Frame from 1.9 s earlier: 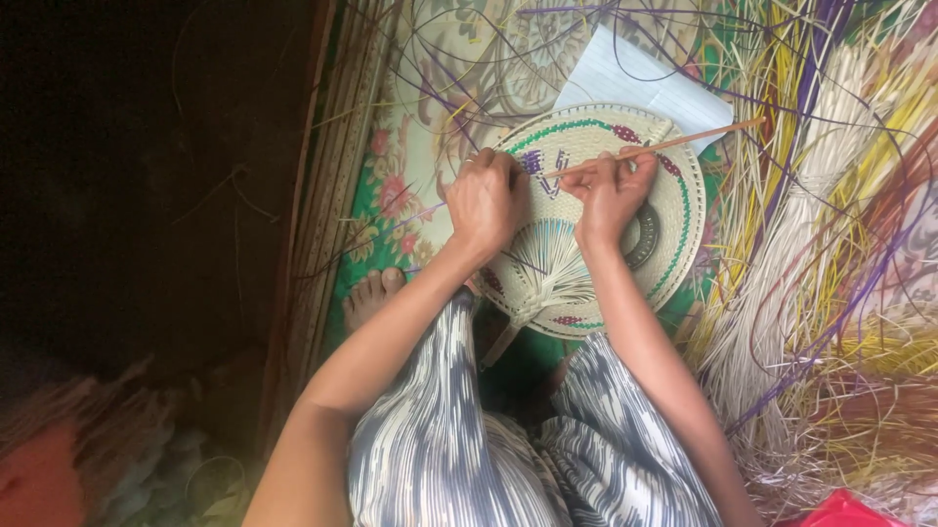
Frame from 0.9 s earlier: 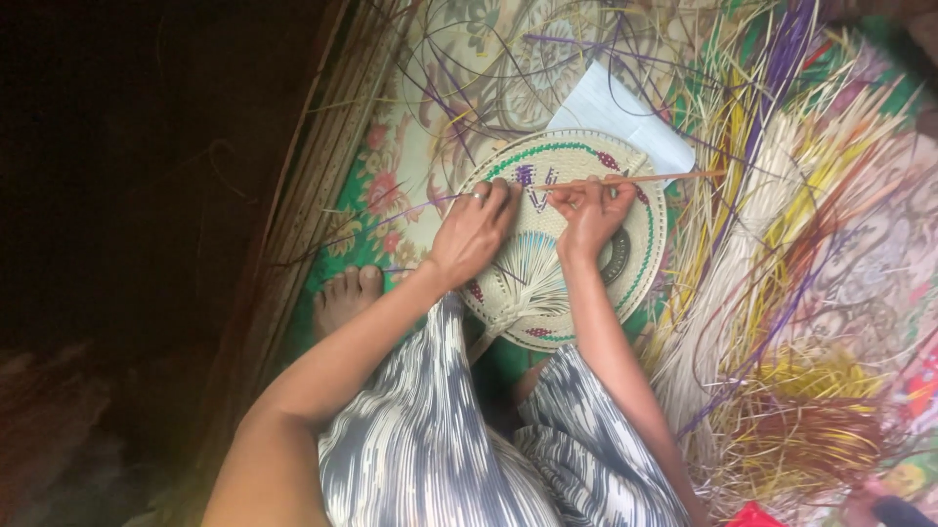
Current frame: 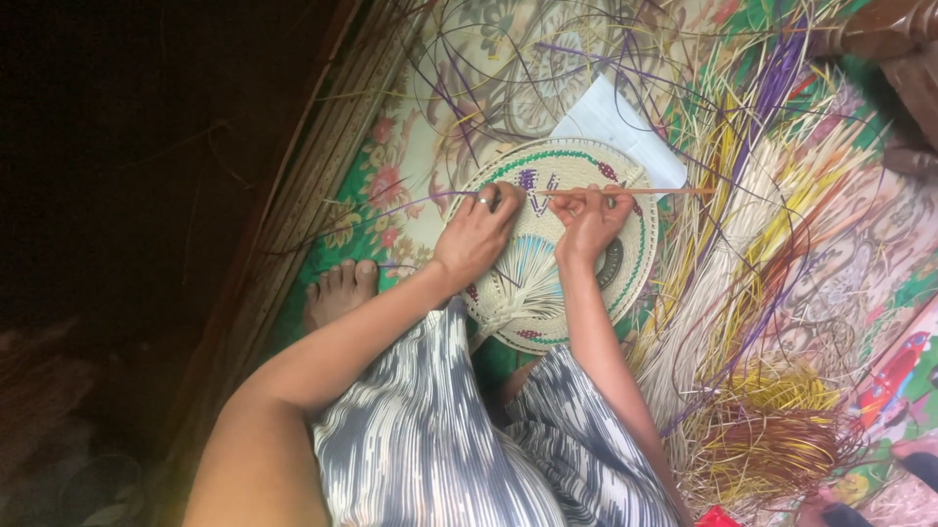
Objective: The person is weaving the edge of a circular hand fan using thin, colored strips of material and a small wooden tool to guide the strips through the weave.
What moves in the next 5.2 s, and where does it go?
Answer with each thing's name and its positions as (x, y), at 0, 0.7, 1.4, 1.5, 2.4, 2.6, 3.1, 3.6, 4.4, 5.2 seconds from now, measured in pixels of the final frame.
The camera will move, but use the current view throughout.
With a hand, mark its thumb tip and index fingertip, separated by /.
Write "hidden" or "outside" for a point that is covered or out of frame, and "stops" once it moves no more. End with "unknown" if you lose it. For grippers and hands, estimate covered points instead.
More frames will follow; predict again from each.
thin wooden weaving tool: (630, 192) (636, 201) (647, 246) (649, 251) (619, 248) (609, 263) (639, 239) (659, 207) (617, 194) (667, 151)
thin purple weaving strip: (437, 196) (436, 195) (440, 179) (440, 175) (434, 169) (432, 169) (431, 168) (433, 169) stops
left hand: (499, 215)/(514, 194) (506, 212)/(532, 186) (529, 197)/(519, 199) (528, 195)/(518, 194) (525, 188)/(515, 195) (525, 187)/(515, 192) (525, 185)/(515, 191) (522, 185)/(515, 187) (525, 182)/(516, 183) (524, 167)/(525, 170)
right hand: (596, 188)/(609, 189) (605, 191)/(616, 192) (560, 201)/(573, 199) (566, 200)/(577, 202) (558, 196)/(557, 202) (558, 196)/(552, 204) (561, 194)/(559, 198) (567, 190)/(568, 188) (568, 189)/(568, 183) (571, 178)/(575, 168)

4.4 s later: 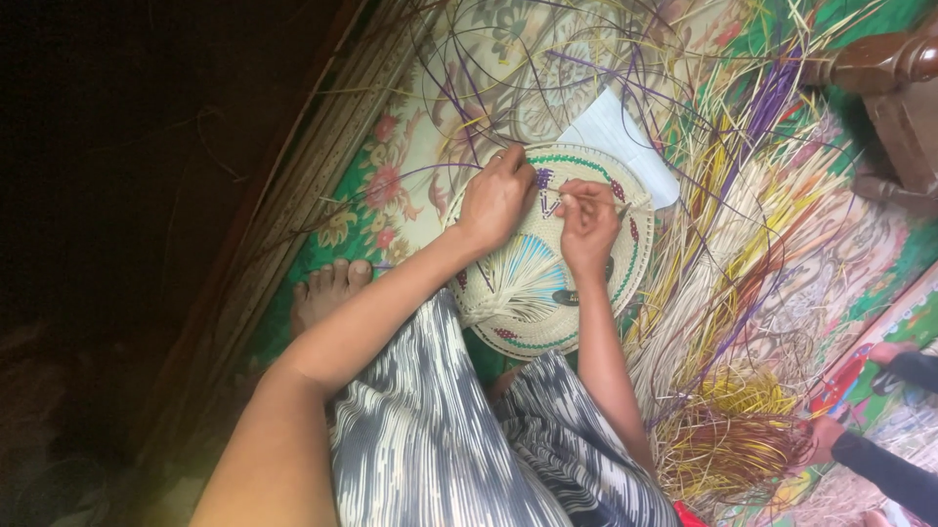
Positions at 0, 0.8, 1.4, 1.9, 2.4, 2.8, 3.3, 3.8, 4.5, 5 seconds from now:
thin wooden weaving tool: (619, 205) (667, 167) (596, 216) (665, 204) (659, 207) (645, 208) (645, 210) (647, 210) (654, 221) (650, 219)
thin purple weaving strip: (443, 165) (443, 168) (444, 164) (443, 156) (468, 191) (487, 218) (491, 220) hidden hidden hidden
left hand: (531, 185)/(522, 186) (529, 170)/(529, 173) (532, 171)/(532, 176) (534, 181)/(538, 134) (511, 200)/(505, 178) (509, 208)/(501, 190) (518, 205)/(506, 179) (516, 206)/(509, 176) (521, 203)/(518, 179) (522, 204)/(519, 182)
right hand: (570, 196)/(572, 190) (572, 185)/(579, 175) (566, 196)/(563, 199) (581, 189)/(595, 187) (577, 194)/(591, 194) (555, 199)/(569, 198) stops

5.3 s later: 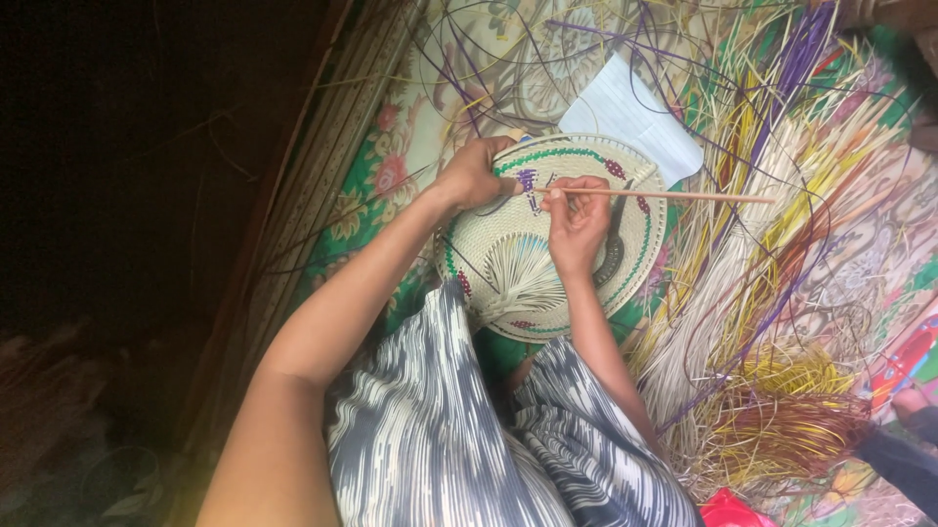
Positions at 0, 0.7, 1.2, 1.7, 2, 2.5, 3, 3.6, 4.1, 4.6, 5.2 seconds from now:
thin wooden weaving tool: (660, 195) (670, 199) (649, 201) (637, 200) (654, 205) (642, 198) (640, 197) (611, 185) (563, 128) (549, 132) (644, 192)
thin purple weaving strip: hidden hidden hidden hidden hidden hidden hidden hidden hidden (503, 217) (425, 205)
left hand: (524, 189)/(521, 166) (523, 189)/(523, 166) (522, 188)/(521, 166) (524, 189)/(523, 165) (524, 187)/(523, 165) (524, 188)/(523, 166) (523, 188)/(523, 164) (525, 188)/(520, 168) (527, 193)/(521, 166) (528, 180)/(528, 164) (514, 199)/(529, 187)
right hand: (557, 187)/(572, 182) (572, 194)/(578, 185) (560, 191)/(571, 188) (558, 194)/(567, 189) (564, 195)/(573, 191) (564, 192)/(573, 188) (561, 193)/(569, 187) (568, 209)/(562, 196) (537, 202)/(542, 193) (541, 199)/(544, 199) (603, 186)/(598, 180)

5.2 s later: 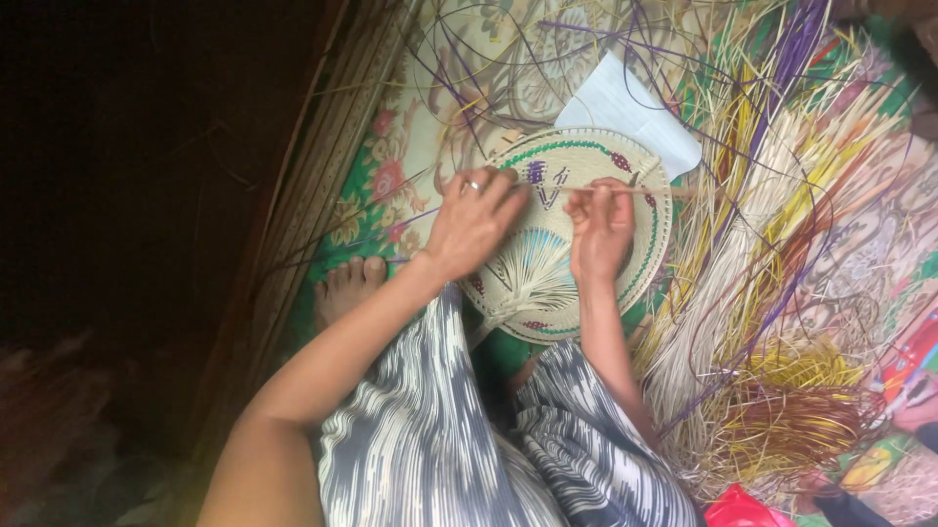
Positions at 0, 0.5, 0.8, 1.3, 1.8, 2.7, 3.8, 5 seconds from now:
thin wooden weaving tool: (648, 190) (655, 212) (655, 212) (654, 208) (650, 203) (649, 204) (644, 200) (649, 242)
right hand: (605, 185)/(599, 179) (591, 187)/(601, 186) (591, 185)/(605, 187) (593, 184)/(603, 185) (590, 184)/(599, 185) (589, 186)/(597, 187) (588, 183)/(595, 184) (557, 191)/(571, 197)

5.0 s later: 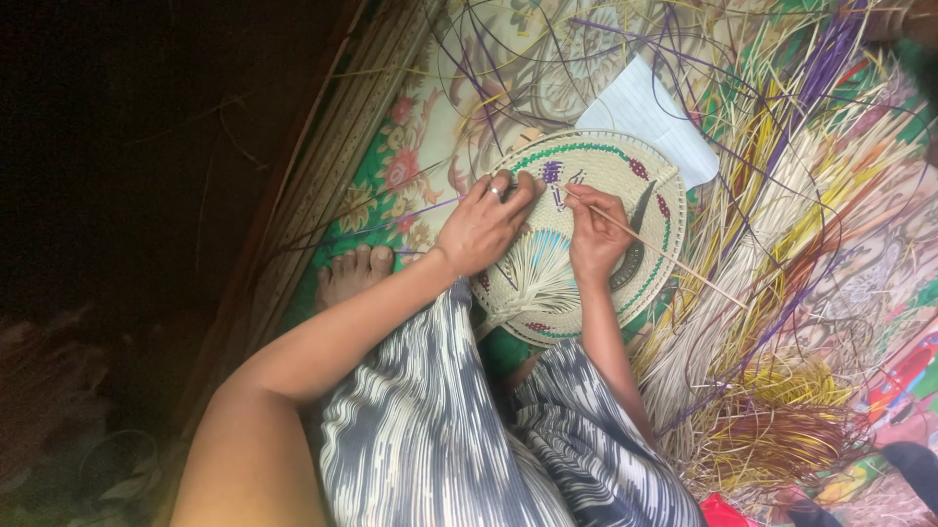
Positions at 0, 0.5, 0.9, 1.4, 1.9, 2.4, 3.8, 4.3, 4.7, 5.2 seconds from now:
thin wooden weaving tool: (657, 250) (657, 249) (619, 182) (664, 99) (674, 192) (673, 198) (589, 309) (582, 272) (600, 288) (600, 289)
thin purple weaving strip: (437, 205) (438, 205) (439, 204) (439, 205) (436, 205) (436, 207) (511, 205) (495, 194) stops
left hand: (524, 221)/(530, 184) (524, 223)/(531, 185) (525, 223)/(528, 190) (524, 223)/(532, 186) (526, 214)/(535, 180) (518, 209)/(536, 182) (555, 176)/(538, 177) (519, 171)/(527, 153) (537, 178)/(531, 151) (535, 171)/(530, 153)
right hand: (568, 194)/(582, 201) (570, 194)/(580, 198) (575, 181)/(576, 176) (575, 166)/(580, 153) (574, 186)/(576, 182) (577, 184)/(590, 182) (557, 231)/(553, 217) (563, 215)/(565, 191) (555, 218)/(547, 191) (555, 219)/(544, 191)

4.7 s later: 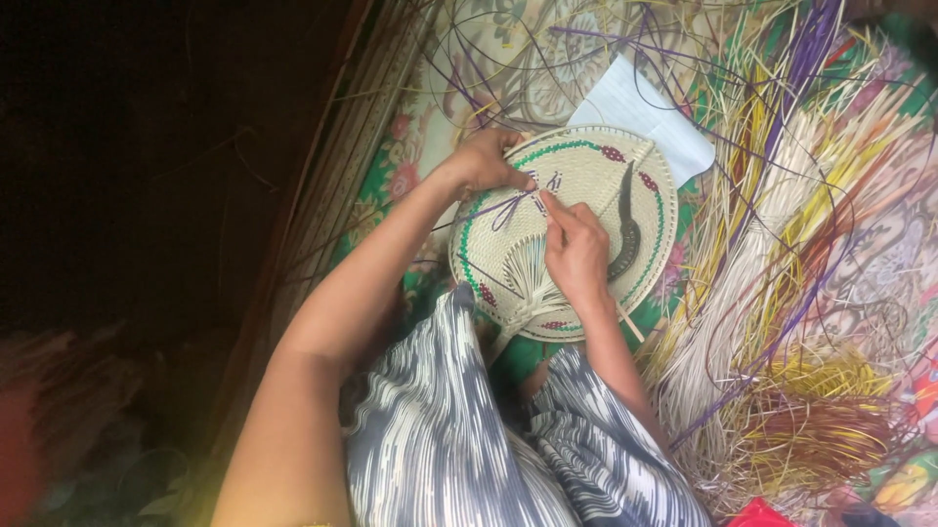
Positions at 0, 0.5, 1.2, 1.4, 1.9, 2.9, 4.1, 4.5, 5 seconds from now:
thin wooden weaving tool: (602, 288) (602, 290) (606, 286) (606, 277) (630, 228) (610, 270) (627, 230) (623, 232) (600, 233)
right hand: (553, 222)/(544, 195) (552, 223)/(540, 195) (553, 223)/(539, 193) (550, 217)/(541, 192) (536, 196)/(547, 196) (543, 211)/(539, 200) (543, 201)/(544, 193) stops

